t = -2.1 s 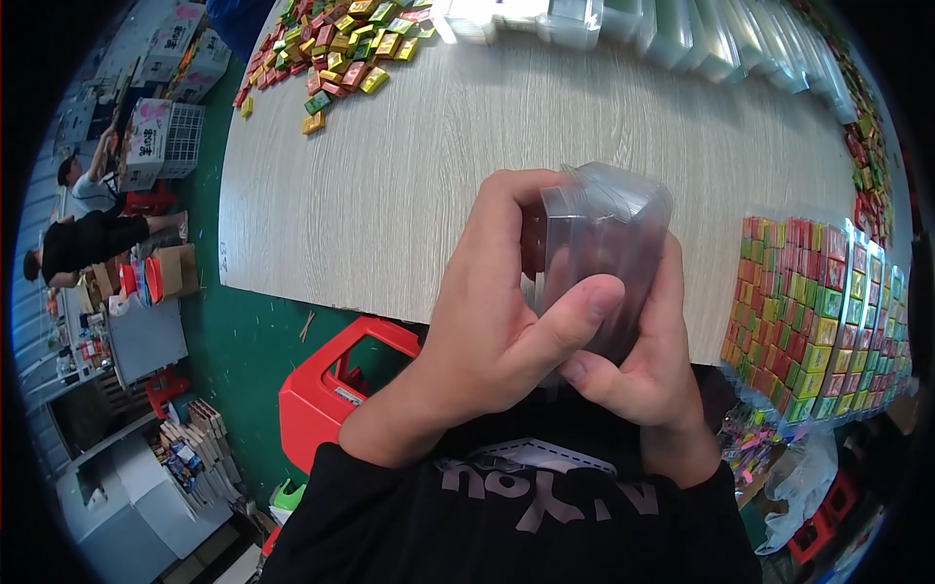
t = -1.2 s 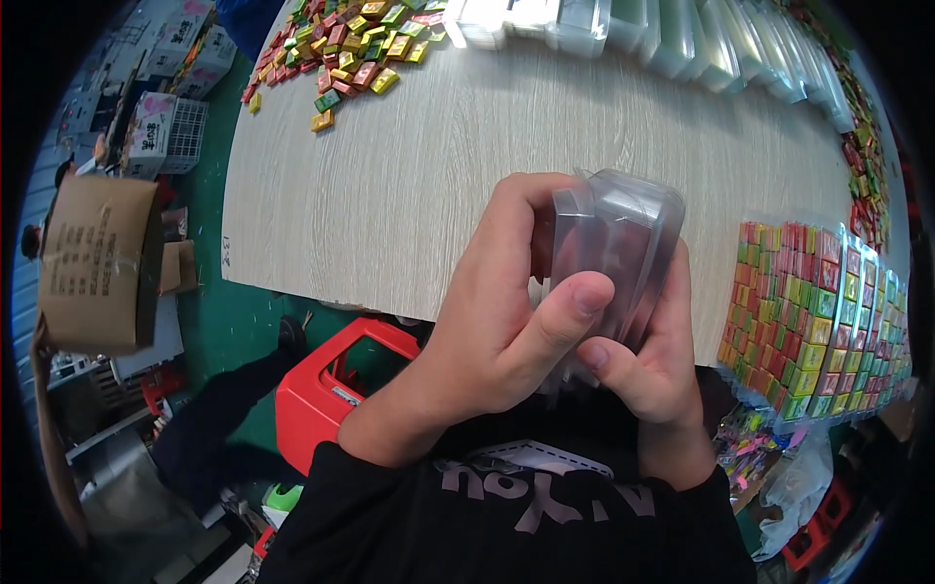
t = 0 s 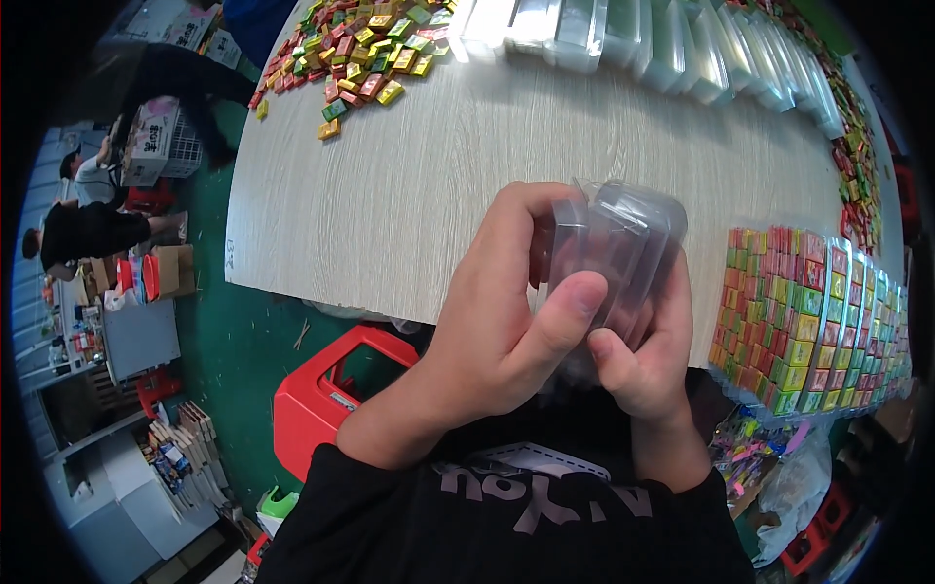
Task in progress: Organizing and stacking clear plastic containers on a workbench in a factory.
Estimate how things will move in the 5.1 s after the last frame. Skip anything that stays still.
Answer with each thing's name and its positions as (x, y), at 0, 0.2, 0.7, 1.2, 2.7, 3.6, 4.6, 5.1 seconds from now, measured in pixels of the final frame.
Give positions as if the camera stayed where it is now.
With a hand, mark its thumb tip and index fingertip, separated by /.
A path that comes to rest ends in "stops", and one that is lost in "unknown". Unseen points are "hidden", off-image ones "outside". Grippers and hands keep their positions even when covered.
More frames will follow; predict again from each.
stack of clear plastic containers: (609, 274) (607, 273) (609, 274) (613, 275) (613, 273) (599, 278) (584, 266) (631, 267)
left hand: (602, 288)/(571, 202) (614, 287)/(574, 199) (615, 297)/(574, 199) (607, 290)/(573, 201) (594, 280)/(580, 205) (576, 270)/(560, 172) (554, 255)/(517, 177) (598, 264)/(555, 182)
right hand: (595, 336)/(628, 217) (589, 348)/(613, 226) (581, 353)/(616, 222) (590, 341)/(622, 221) (587, 345)/(621, 219) (582, 347)/(613, 225) (562, 339)/(587, 226) (594, 331)/(631, 222)

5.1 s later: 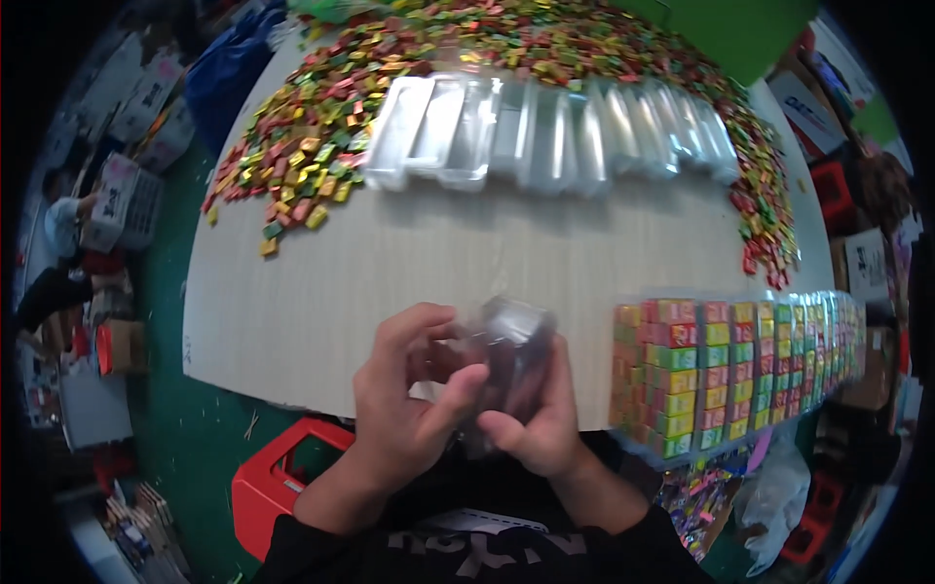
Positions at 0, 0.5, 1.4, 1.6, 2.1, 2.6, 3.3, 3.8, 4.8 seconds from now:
stack of clear plastic containers: (505, 365) (498, 379) (483, 381) (486, 380) (487, 378) (490, 368) (434, 355) (403, 353) (438, 395)
left hand: (474, 368)/(433, 308) (464, 376)/(436, 328) (425, 360)/(435, 312) (434, 366)/(437, 296) (445, 372)/(433, 288) (450, 366)/(439, 280) (373, 360)/(362, 274) (354, 366)/(348, 282) (465, 430)/(418, 332)
right hand: (481, 420)/(510, 324) (483, 431)/(509, 334) (479, 423)/(505, 328) (482, 422)/(509, 327) (476, 425)/(502, 330) (476, 419)/(508, 325) (419, 408)/(457, 320) (402, 415)/(421, 312) (455, 425)/(434, 377)

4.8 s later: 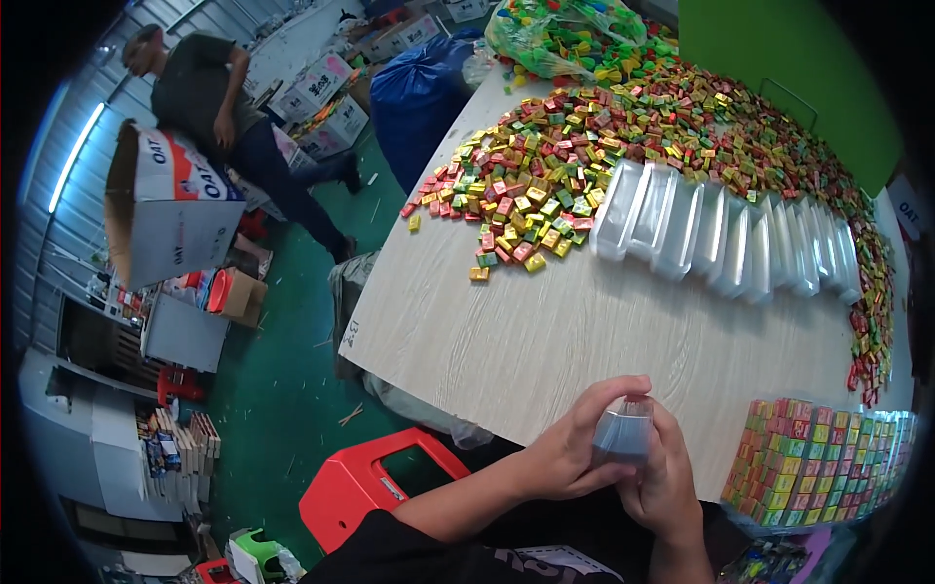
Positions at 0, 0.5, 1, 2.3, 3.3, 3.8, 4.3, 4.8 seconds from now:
stack of clear plastic containers: (622, 435) (629, 425) (624, 395) (637, 398) (640, 399) stops
left hand: (631, 469)/(631, 381) (632, 462)/(629, 383) (635, 436)/(631, 382) (642, 428)/(637, 371) stops
right hand: (611, 466)/(637, 419) (617, 462)/(646, 406) (637, 454)/(649, 396) (633, 463)/(663, 393) (618, 465)/(653, 391) (627, 461)/(655, 387) stops

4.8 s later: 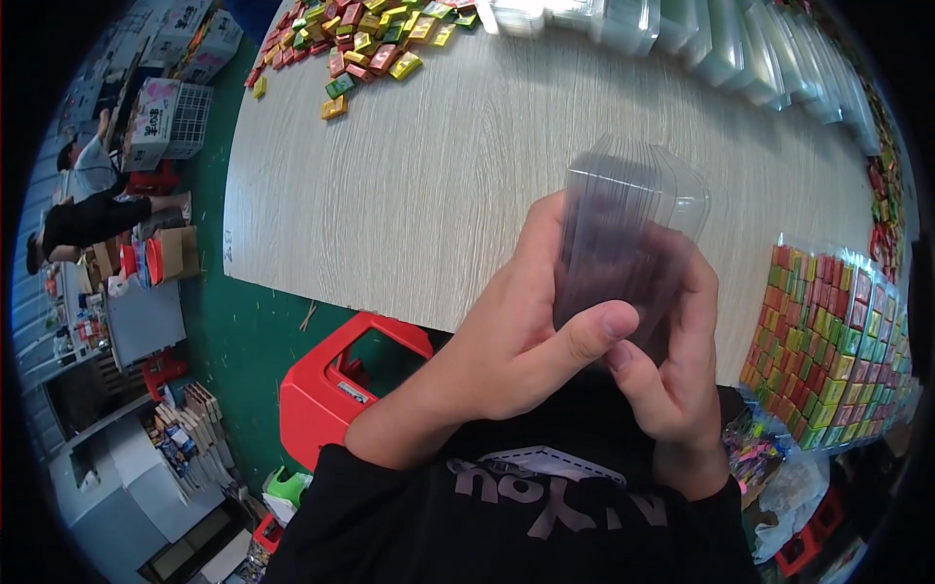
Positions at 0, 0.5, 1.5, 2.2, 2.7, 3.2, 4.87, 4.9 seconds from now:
stack of clear plastic containers: (625, 248) (631, 251) (635, 254) (638, 255) (641, 257) (646, 257) (602, 245) (602, 246)
left hand: (629, 316)/(608, 205) (633, 309)/(607, 200) (635, 310)/(604, 200) (623, 306)/(602, 196) (617, 308)/(605, 204) (623, 307)/(607, 205) (594, 310)/(575, 209) (594, 310)/(574, 207)
right hand: (610, 345)/(644, 227) (599, 349)/(647, 221) (626, 346)/(663, 217) (627, 355)/(666, 210) (623, 353)/(667, 222) (609, 347)/(662, 226) (585, 346)/(641, 226) (586, 347)/(640, 226)

